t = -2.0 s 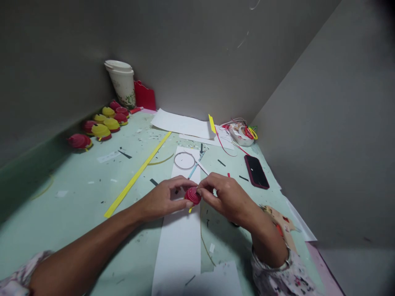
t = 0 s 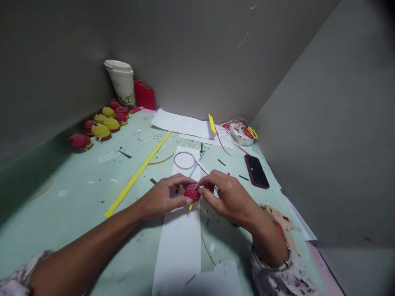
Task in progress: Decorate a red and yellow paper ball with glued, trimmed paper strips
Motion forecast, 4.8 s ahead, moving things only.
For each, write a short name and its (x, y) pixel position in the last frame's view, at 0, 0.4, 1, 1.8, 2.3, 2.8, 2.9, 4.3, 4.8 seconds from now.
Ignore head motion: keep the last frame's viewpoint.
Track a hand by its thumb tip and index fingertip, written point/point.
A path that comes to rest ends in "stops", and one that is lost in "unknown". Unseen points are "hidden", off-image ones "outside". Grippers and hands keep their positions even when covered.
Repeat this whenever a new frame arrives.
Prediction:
right hand: (203, 190)/(198, 189) (202, 189)/(198, 192) (202, 189)/(198, 191) (202, 189)/(197, 192) (207, 183)/(201, 184) (206, 183)/(200, 181) (203, 184)/(197, 183) (200, 186)/(194, 188) (200, 184)/(194, 186)

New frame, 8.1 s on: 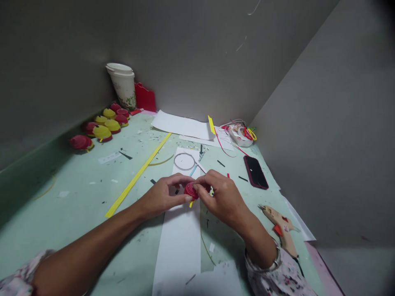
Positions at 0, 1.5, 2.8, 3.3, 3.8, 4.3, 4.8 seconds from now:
red and yellow paper ball: (192, 192) (191, 191) (190, 188) (188, 185) stops
left hand: (192, 197)/(196, 185) (191, 196)/(193, 184) (190, 192)/(192, 178) (189, 187)/(191, 177) (189, 186)/(190, 176) stops
right hand: (198, 186)/(192, 189) (198, 185)/(194, 185) (210, 172)/(210, 179) (229, 161)/(223, 166) (231, 172)/(231, 173) (224, 161)/(215, 164) (202, 175)/(199, 170)

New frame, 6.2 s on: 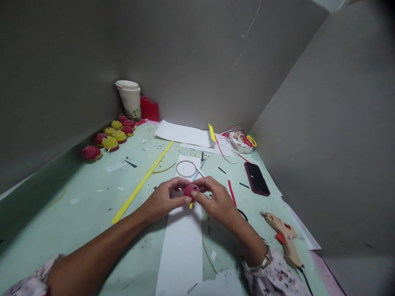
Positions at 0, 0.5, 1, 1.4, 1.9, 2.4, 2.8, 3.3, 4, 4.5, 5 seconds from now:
right hand: (193, 193)/(190, 187) (192, 192)/(190, 187) (191, 194)/(190, 186) (192, 192)/(190, 185) (200, 186)/(197, 187) (199, 186)/(197, 191) (203, 182)/(198, 186) (199, 187)/(196, 187) (202, 184)/(197, 186) (199, 186)/(196, 189) (196, 191)/(193, 183)

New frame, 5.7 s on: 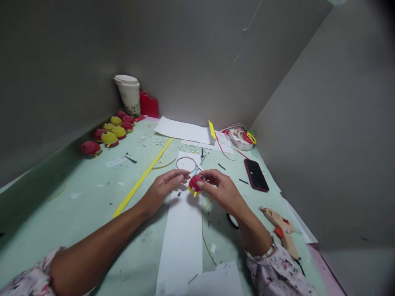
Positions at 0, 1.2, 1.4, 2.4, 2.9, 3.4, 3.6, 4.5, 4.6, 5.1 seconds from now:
red and yellow paper ball: (196, 183) (189, 203) (189, 203) (187, 200) stops
black-handled scissors: (231, 217) (231, 217) (231, 217) (231, 217) (229, 208) (236, 209) (222, 230) (220, 222) stops
left hand: (185, 176)/(189, 175) (173, 171)/(173, 167) (171, 192)/(177, 175) (191, 206)/(188, 195) (189, 205)/(186, 193) (188, 205)/(186, 193) (186, 204)/(187, 192) stops
right hand: (197, 183)/(197, 177) (210, 206)/(203, 196) (214, 204)/(208, 198) (225, 201)/(221, 195) (239, 218)/(232, 208) (240, 223)/(234, 204) (230, 243)/(218, 224) (227, 235)/(215, 216) stops

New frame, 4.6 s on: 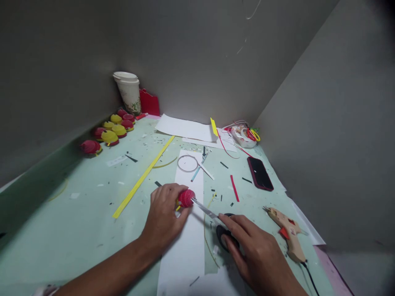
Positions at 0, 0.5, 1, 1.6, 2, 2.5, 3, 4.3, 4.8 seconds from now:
red and yellow paper ball: (186, 198) (187, 198) (185, 197) (184, 194) (182, 192) (180, 191) (194, 207) (188, 198) (193, 202)
black-handled scissors: (222, 224) (223, 225) (224, 236) (229, 220) (240, 212) (229, 223) (218, 228) (234, 219) (234, 219)
left hand: (185, 203)/(189, 191) (186, 203)/(189, 191) (186, 202)/(187, 190) (188, 198)/(185, 187) (187, 196)/(183, 185) (185, 193)/(181, 184) (194, 214)/(194, 198) (189, 203)/(188, 188) (193, 211)/(195, 190)
right hand: (230, 238)/(218, 218) (231, 237)/(218, 217) (232, 255)/(216, 235) (234, 230)/(224, 213) (245, 216)/(230, 208) (236, 223)/(219, 222) (217, 232)/(207, 225) (211, 209)/(205, 193) (197, 213)/(196, 189)

